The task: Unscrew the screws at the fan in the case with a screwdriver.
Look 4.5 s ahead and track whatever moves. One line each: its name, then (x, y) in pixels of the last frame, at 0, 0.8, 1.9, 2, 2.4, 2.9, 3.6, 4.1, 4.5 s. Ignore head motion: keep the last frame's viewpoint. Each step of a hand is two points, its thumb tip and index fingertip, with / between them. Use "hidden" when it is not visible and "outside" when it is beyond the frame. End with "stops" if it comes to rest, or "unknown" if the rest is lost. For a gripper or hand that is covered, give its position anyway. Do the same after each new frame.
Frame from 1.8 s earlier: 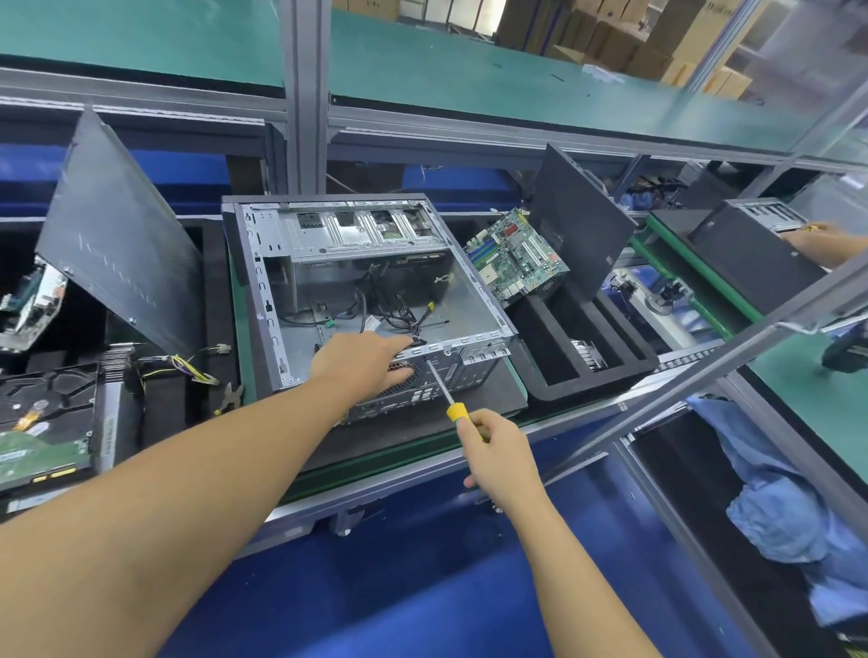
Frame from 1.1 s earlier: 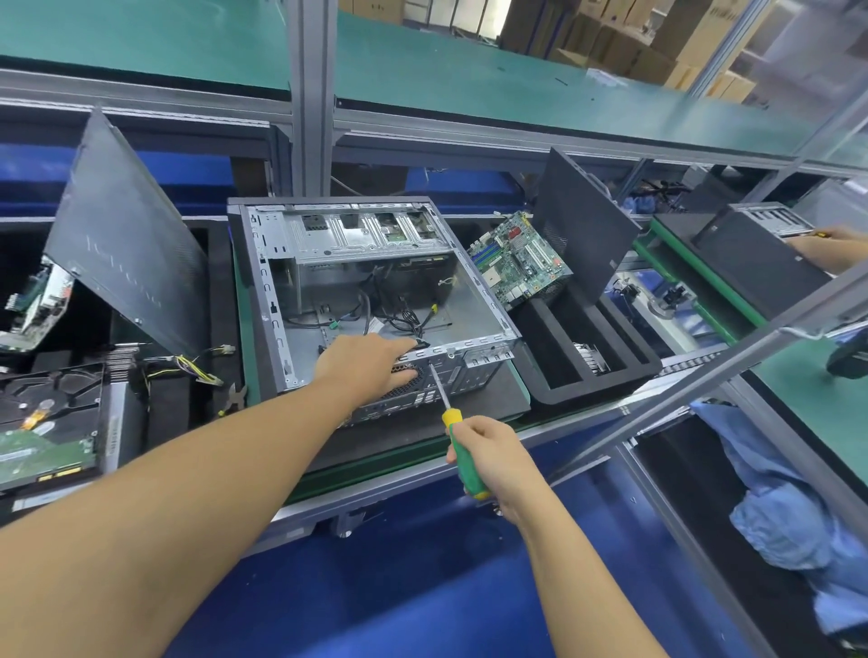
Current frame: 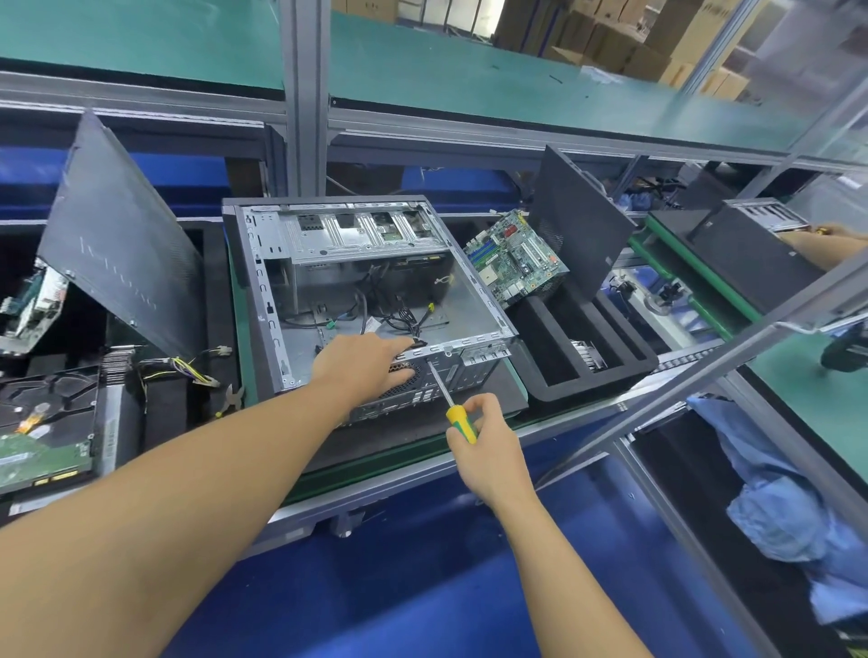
green and yellow screwdriver: (458, 417) (453, 417) (470, 418) (484, 414) (515, 375) (572, 323) (566, 328) (552, 273) (525, 292)
left hand: (414, 364)/(414, 330) (415, 365)/(413, 330) (437, 367)/(440, 368) (435, 366)/(439, 368) (488, 362)/(499, 368) (555, 322)/(559, 337) (532, 291)/(529, 292) (469, 291)/(461, 292) (380, 386)/(368, 358)
right hand: (453, 424)/(462, 412) (448, 424)/(456, 409) (468, 429)/(474, 415) (478, 429)/(482, 417) (495, 377)/(500, 370) (550, 327)/(560, 330) (566, 341)/(565, 340) (547, 276)/(537, 267) (514, 296)/(516, 294)

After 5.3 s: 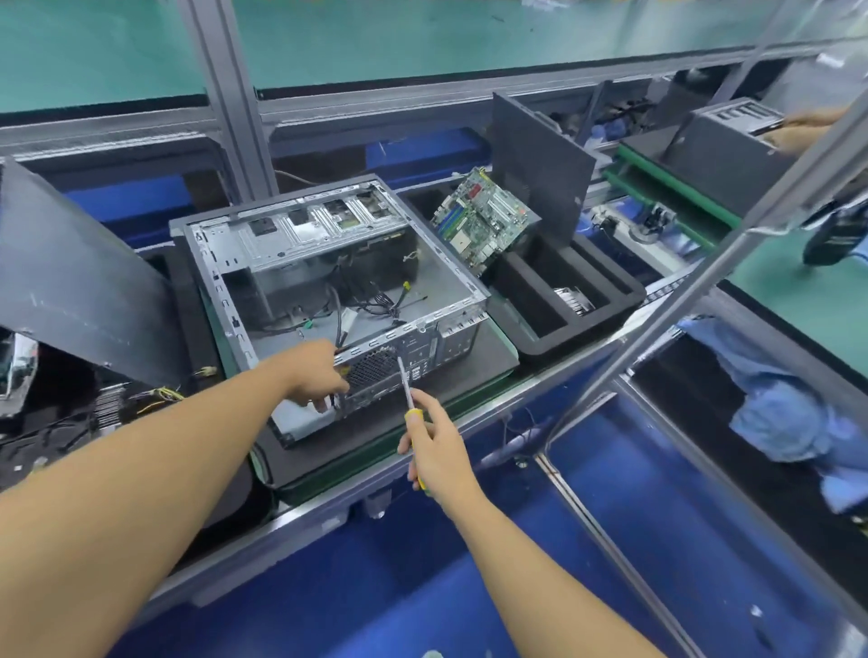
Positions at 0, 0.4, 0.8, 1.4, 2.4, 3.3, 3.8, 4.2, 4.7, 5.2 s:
green and yellow screwdriver: (415, 415) (388, 444) (381, 440) (382, 441) (390, 444) (377, 448) (380, 447) (383, 439) (382, 445) (385, 434)
right hand: (412, 411)/(403, 390) (384, 443)/(370, 424) (374, 439)/(367, 417) (378, 441)/(365, 421) (388, 434)/(370, 436) (374, 436)/(366, 438) (375, 442)/(367, 460) (378, 440)/(388, 448) (378, 439)/(364, 459) (381, 435)/(393, 446)

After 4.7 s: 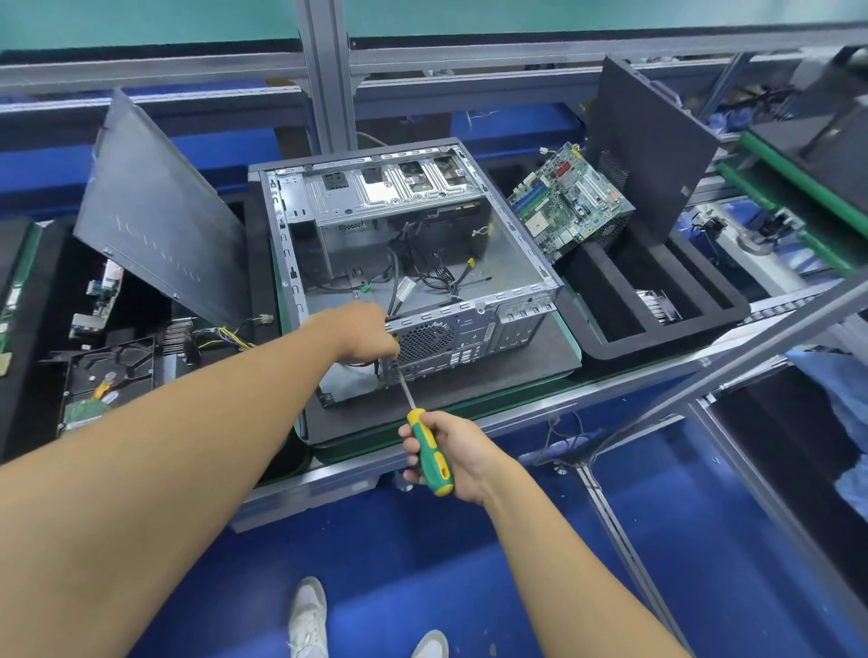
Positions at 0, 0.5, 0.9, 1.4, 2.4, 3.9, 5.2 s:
right hand: (416, 418)/(398, 436) (419, 415)/(431, 429) (424, 421)/(411, 435) (424, 422)/(429, 426) (423, 426)/(433, 404) (413, 417)/(393, 440) (416, 423)/(429, 430)

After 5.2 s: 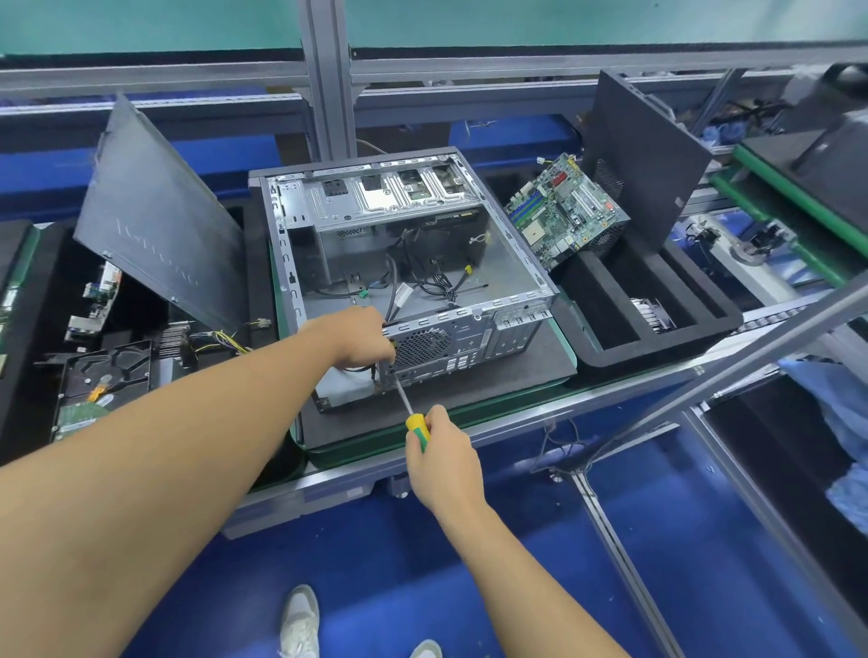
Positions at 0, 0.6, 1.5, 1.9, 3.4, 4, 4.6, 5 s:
right hand: (412, 429)/(425, 435) (410, 429)/(404, 447) (417, 434)/(410, 452) (421, 428)/(436, 445) (422, 432)/(400, 442) (422, 430)/(424, 429) (414, 427)/(412, 448) (433, 435)/(423, 461)

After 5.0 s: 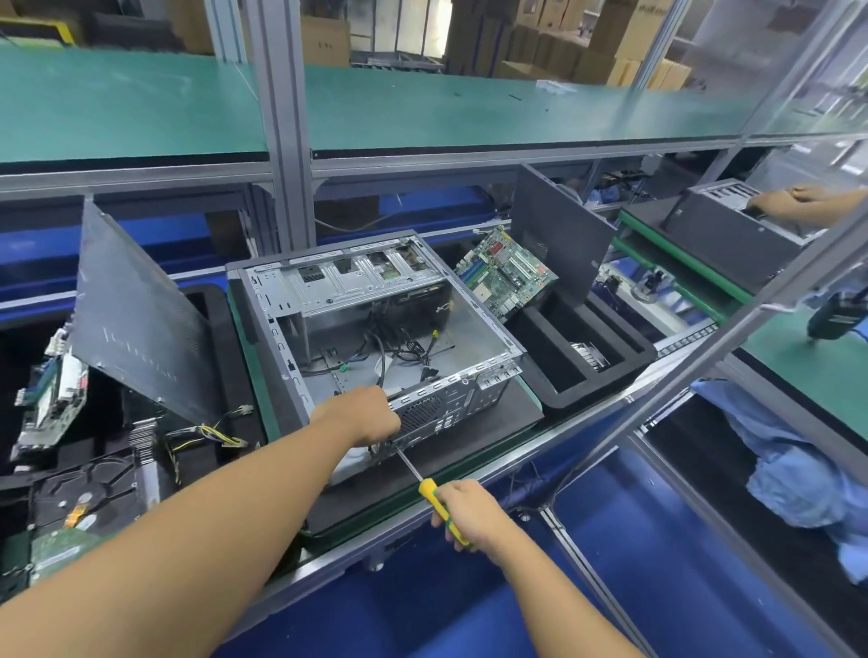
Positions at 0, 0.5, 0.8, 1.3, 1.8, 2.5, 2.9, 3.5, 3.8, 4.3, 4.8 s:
right hand: (442, 496)/(437, 523) (440, 492)/(439, 473) (436, 487)/(431, 516) (441, 496)/(448, 497) (442, 499)/(440, 524) (435, 500)/(432, 514) (430, 507)/(438, 502) (430, 502)/(434, 504) (425, 499)/(433, 504) (430, 506)/(435, 498) (430, 496)/(431, 510)

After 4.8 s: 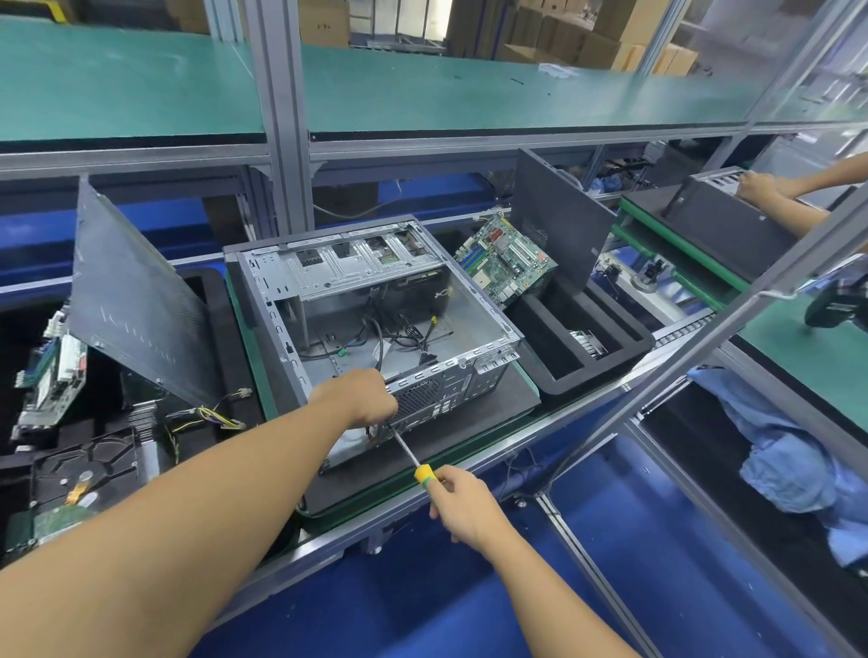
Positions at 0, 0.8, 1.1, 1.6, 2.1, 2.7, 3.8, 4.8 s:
green and yellow screwdriver: (425, 475) (423, 475) (422, 476) (424, 476) (423, 476) (425, 473) (423, 469) (460, 467)
left hand: (381, 413)/(370, 412) (383, 414)/(371, 413) (400, 400)/(388, 365) (410, 400)/(394, 409) (386, 440)/(386, 447) (400, 426)/(393, 429) (393, 428)/(395, 430) (404, 423)/(411, 427)
right hand: (427, 478)/(427, 492) (423, 491)/(429, 484) (423, 478)/(426, 493) (422, 489)/(431, 479) (422, 484)/(424, 485) (439, 480)/(430, 495) (420, 474)/(424, 476) (462, 488)/(474, 486)

